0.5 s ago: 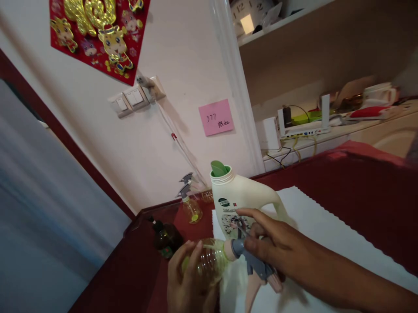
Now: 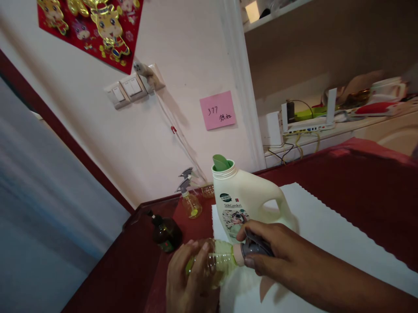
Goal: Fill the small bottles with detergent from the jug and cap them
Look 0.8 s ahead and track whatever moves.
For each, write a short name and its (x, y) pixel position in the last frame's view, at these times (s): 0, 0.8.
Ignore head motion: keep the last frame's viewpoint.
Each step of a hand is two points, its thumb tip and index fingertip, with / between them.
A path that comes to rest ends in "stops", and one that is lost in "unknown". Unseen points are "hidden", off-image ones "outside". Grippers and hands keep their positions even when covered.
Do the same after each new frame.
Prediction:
left hand: (207, 268)/(206, 247) (215, 275)/(210, 247)
right hand: (246, 255)/(241, 252) (256, 269)/(239, 267)

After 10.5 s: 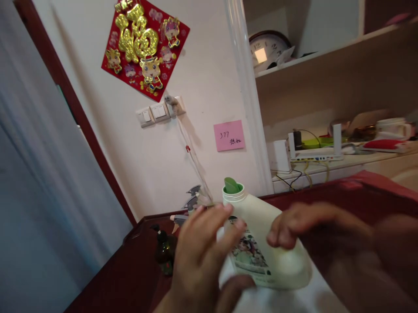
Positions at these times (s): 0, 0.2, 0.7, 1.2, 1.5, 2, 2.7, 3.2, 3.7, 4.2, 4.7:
left hand: (246, 267)/(242, 225) (208, 165)/(213, 175) (226, 149)/(227, 166) (232, 157)/(231, 170) (232, 165)/(229, 170) (232, 166)/(229, 170) (203, 145)/(211, 153) (203, 189)/(207, 186) (184, 260)/(181, 251) (191, 261)/(182, 247) (207, 251)/(193, 234)
right hand: (348, 197)/(290, 230) (287, 152)/(275, 186) (236, 155)/(240, 164) (236, 156)/(239, 164) (238, 157)/(240, 162) (237, 161)/(240, 163) (256, 169)/(254, 180) (275, 229)/(269, 220) (287, 227)/(289, 204) (279, 225)/(280, 223) (275, 224)/(278, 232)

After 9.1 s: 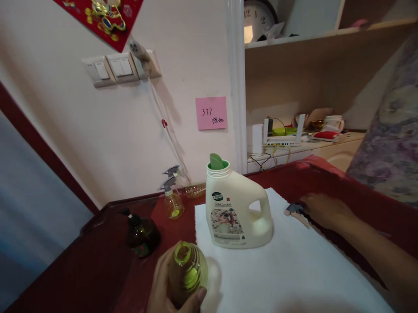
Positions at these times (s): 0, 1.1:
pale green detergent jug: (235, 210) (276, 195)

